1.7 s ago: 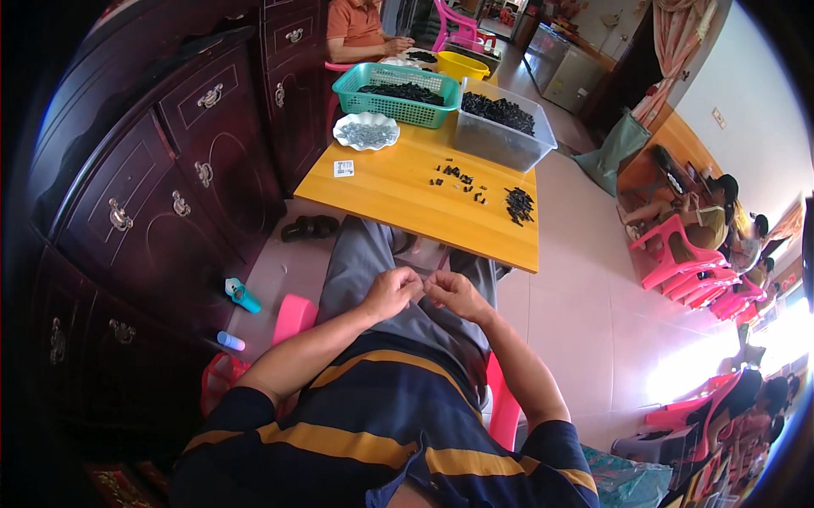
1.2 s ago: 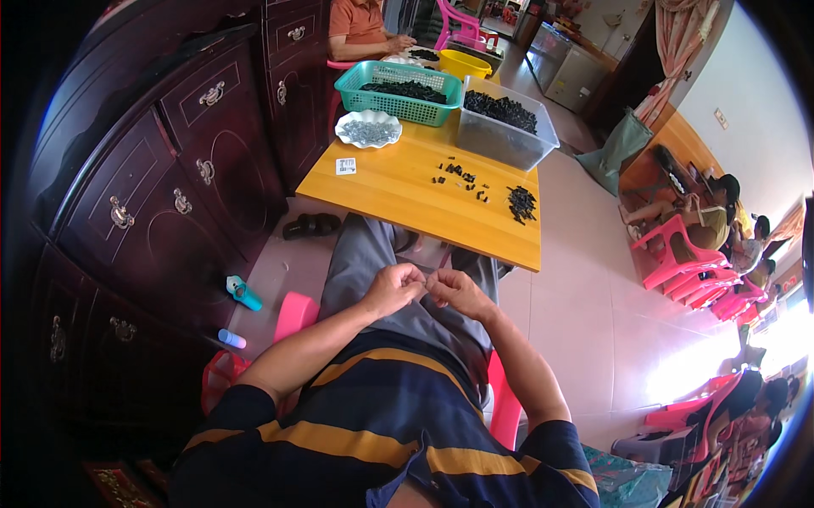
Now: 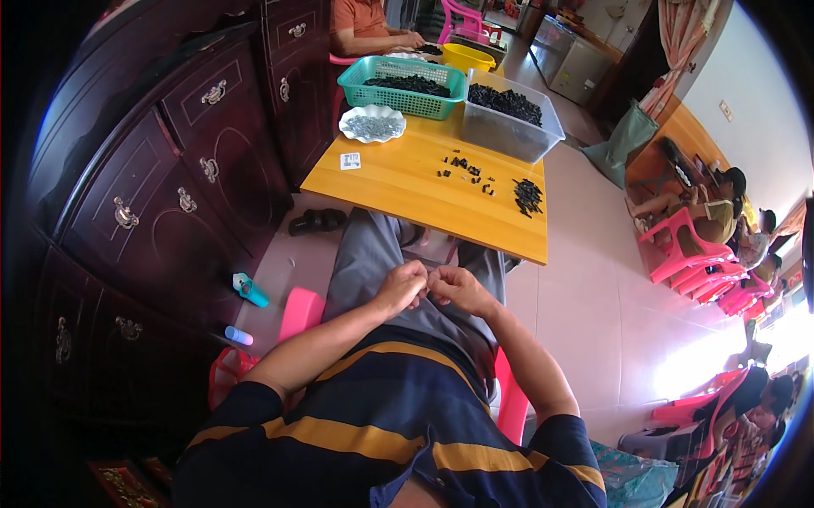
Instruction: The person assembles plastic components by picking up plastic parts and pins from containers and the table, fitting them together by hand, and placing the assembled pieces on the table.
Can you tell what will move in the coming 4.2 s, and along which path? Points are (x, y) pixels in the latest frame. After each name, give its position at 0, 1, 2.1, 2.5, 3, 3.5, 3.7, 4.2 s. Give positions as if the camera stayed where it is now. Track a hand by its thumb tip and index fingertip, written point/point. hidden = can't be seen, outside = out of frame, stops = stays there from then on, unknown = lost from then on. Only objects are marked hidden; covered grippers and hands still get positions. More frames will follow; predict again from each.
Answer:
left hand: (422, 280)/(426, 282) (438, 269)/(437, 270) (433, 270)/(434, 273) (431, 272)/(430, 278) (432, 277)/(430, 281) (434, 293)/(434, 298) (430, 293)/(429, 297) (424, 285)/(422, 287)
right hand: (430, 283)/(432, 291) (445, 272)/(448, 279) (440, 272)/(438, 278) (439, 270)/(437, 276) (478, 240)/(477, 247) (509, 209)/(512, 213) (514, 207)/(518, 210) (503, 187)/(506, 190)

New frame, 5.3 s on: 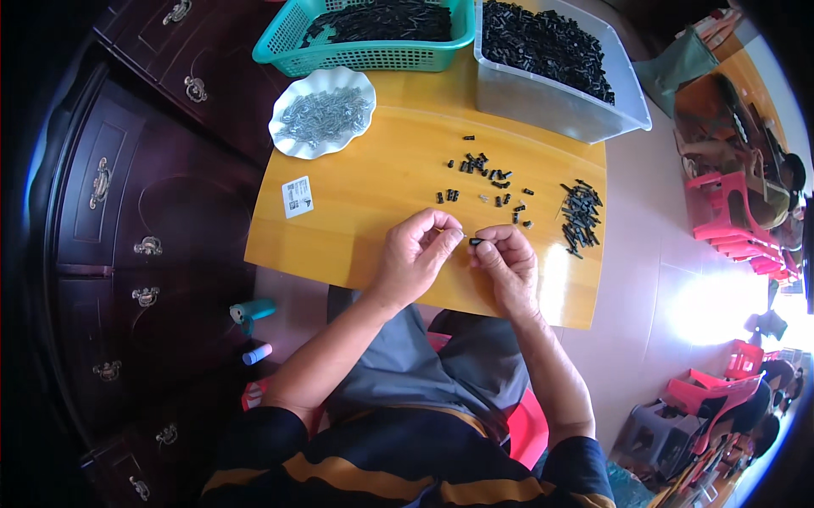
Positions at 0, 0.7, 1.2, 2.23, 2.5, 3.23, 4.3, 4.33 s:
black plastic barrel part: (476, 241) (477, 248) (479, 244) (462, 255) (463, 264) (463, 262) (457, 257) (457, 258)
left hand: (457, 232)/(454, 233) (464, 240)/(462, 243) (458, 242)/(455, 244) (456, 251)/(454, 248) (450, 234)/(447, 223) (436, 207)/(436, 200) (443, 250)/(448, 245) (442, 252)/(447, 245)
right hand: (483, 245)/(480, 236) (478, 252)/(477, 241) (481, 249)/(482, 241) (472, 254)/(467, 250) (475, 261)/(469, 257) (475, 263)/(467, 257) (470, 259)/(464, 253) (470, 259)/(464, 253)

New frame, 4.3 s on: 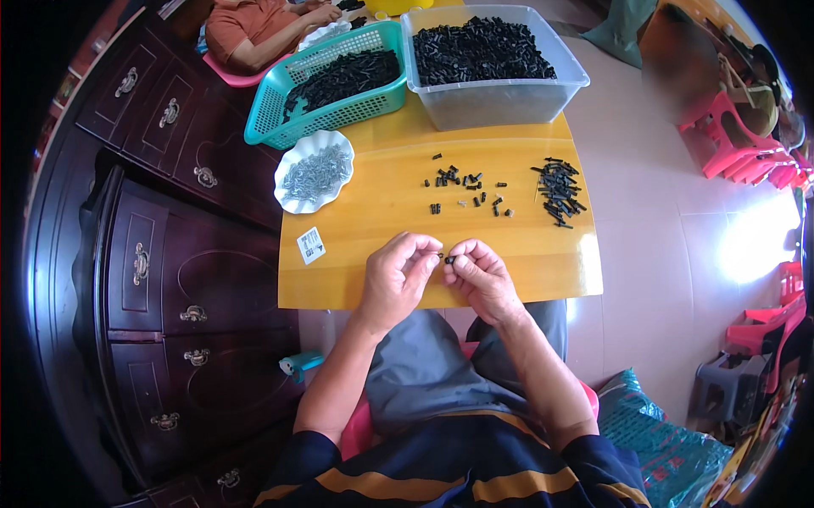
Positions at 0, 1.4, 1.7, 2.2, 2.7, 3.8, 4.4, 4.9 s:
black plastic barrel part: (450, 260) (437, 271) (441, 266) (441, 265) (442, 267) stops
left hand: (432, 257)/(434, 250) (432, 268)/(432, 254) (433, 265)/(434, 258) (435, 266)/(431, 261) (434, 266)/(432, 264) (436, 271)/(431, 268) (435, 274)/(434, 273) (442, 280)/(441, 269)
right hand: (461, 258)/(455, 255) (444, 273)/(446, 271) (447, 268)/(450, 265) (451, 262)/(443, 261) (449, 269)/(447, 265) (454, 264)/(452, 264) (451, 271)/(449, 268) (457, 263)/(449, 263)

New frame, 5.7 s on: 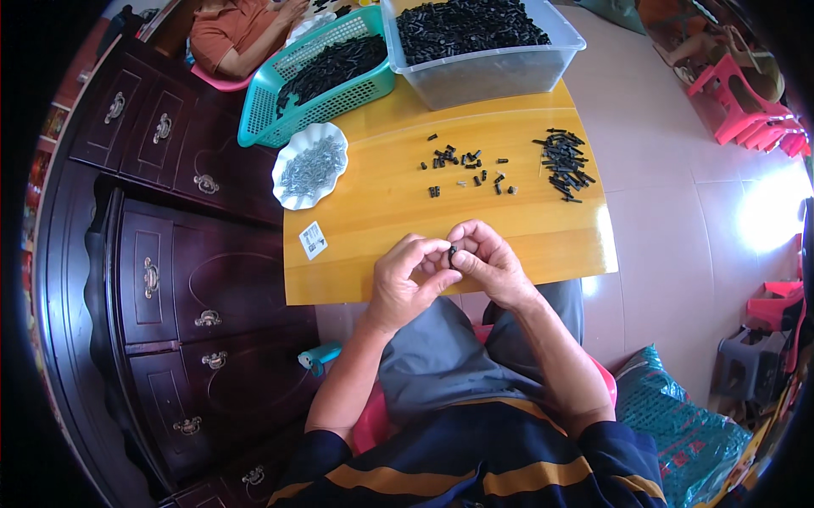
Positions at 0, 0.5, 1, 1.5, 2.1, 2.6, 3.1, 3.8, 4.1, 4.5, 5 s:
black plastic barrel part: (452, 257) (451, 262) (451, 258) (453, 256) (449, 245) (323, 117) hidden hidden hidden hidden hidden
left hand: (455, 272)/(448, 247) (457, 277)/(458, 245) (458, 268)/(454, 244) (461, 266)/(456, 244) (455, 251)/(454, 234) (336, 144)/(330, 122) (412, 194)/(405, 161) (439, 172)/(440, 159) (442, 171)/(438, 163) (450, 195)/(442, 188) (479, 228)/(480, 221)
right hand: (458, 253)/(453, 238) (460, 250)/(448, 239) (460, 244)/(436, 242) (463, 241)/(438, 239) (470, 231)/(448, 222) (466, 235)/(450, 231) (460, 241)/(445, 236) (457, 244)/(442, 237) unknown

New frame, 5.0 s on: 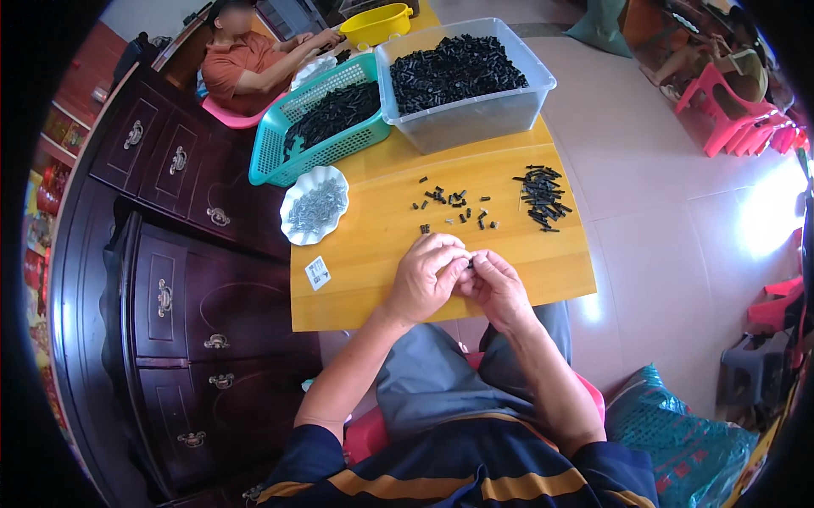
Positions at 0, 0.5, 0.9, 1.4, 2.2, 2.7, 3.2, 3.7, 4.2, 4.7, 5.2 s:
black plastic barrel part: (471, 263) (500, 296) (500, 304) (500, 303) (501, 301) (504, 300) (501, 304) (495, 300) (492, 302) (493, 304) (470, 303)
small black plastic cap: (493, 225) (493, 225) (493, 225) (493, 225) (493, 225) (493, 225) (493, 225) (489, 249) (484, 274) (478, 300) (459, 303)
small metal spring: (490, 225) (490, 225) hidden hidden (500, 295) hidden hidden hidden hidden hidden hidden
left hand: (463, 260)/(463, 253) (499, 252)/(498, 236) (503, 240)/(496, 222) (495, 250)/(491, 247) (496, 296)/(496, 295) (498, 295)/(498, 296) (483, 246)/(483, 231) (490, 226)/(490, 214) (473, 272)/(478, 267) (473, 303)/(473, 295) (456, 306)/(460, 298)
right hand: (482, 255)/(468, 259) (513, 288)/(496, 293) (512, 295)/(495, 300) (510, 296)/(496, 299) (515, 301)/(506, 296) (514, 300)/(505, 295) (515, 300)/(505, 300) (507, 300)/(497, 294) (505, 301)/(494, 296) (505, 303)/(498, 300) (483, 300)/(477, 298)

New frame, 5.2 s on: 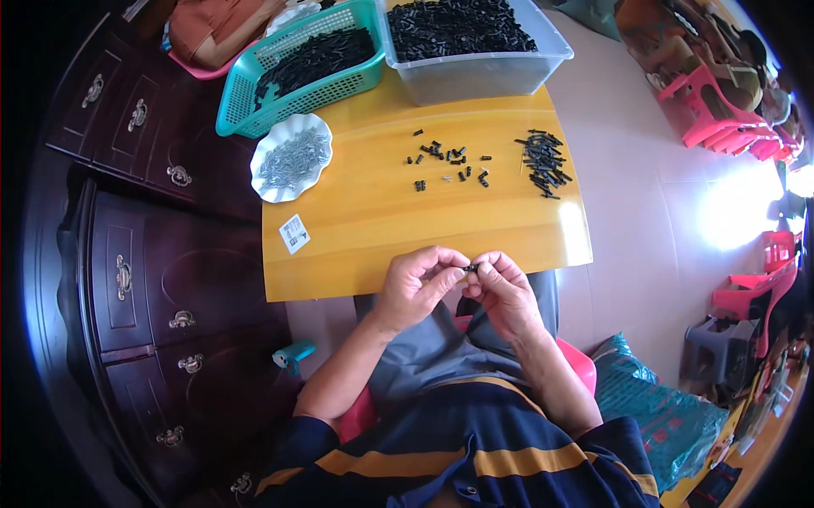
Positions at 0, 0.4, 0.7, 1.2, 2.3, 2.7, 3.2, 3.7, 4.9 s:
black plastic barrel part: (473, 268) (462, 270) (459, 270) (446, 262) (411, 275) (409, 284) (406, 264) (414, 261) hidden
left hand: (460, 271)/(463, 262) (450, 270)/(453, 266) (448, 273)/(450, 268) (434, 272)/(435, 260) (417, 291)/(416, 260) (421, 301)/(414, 269) (416, 275)/(406, 253) (425, 268)/(416, 251) (435, 254)/(435, 225)
right hand: (486, 264)/(479, 263) (474, 265)/(469, 268) (472, 262)/(464, 267) (461, 256)/(446, 259) (420, 269)/(404, 282) (421, 271)/(409, 287) (435, 254)/(419, 262) (433, 249)/(417, 260) (434, 235)/(427, 252)

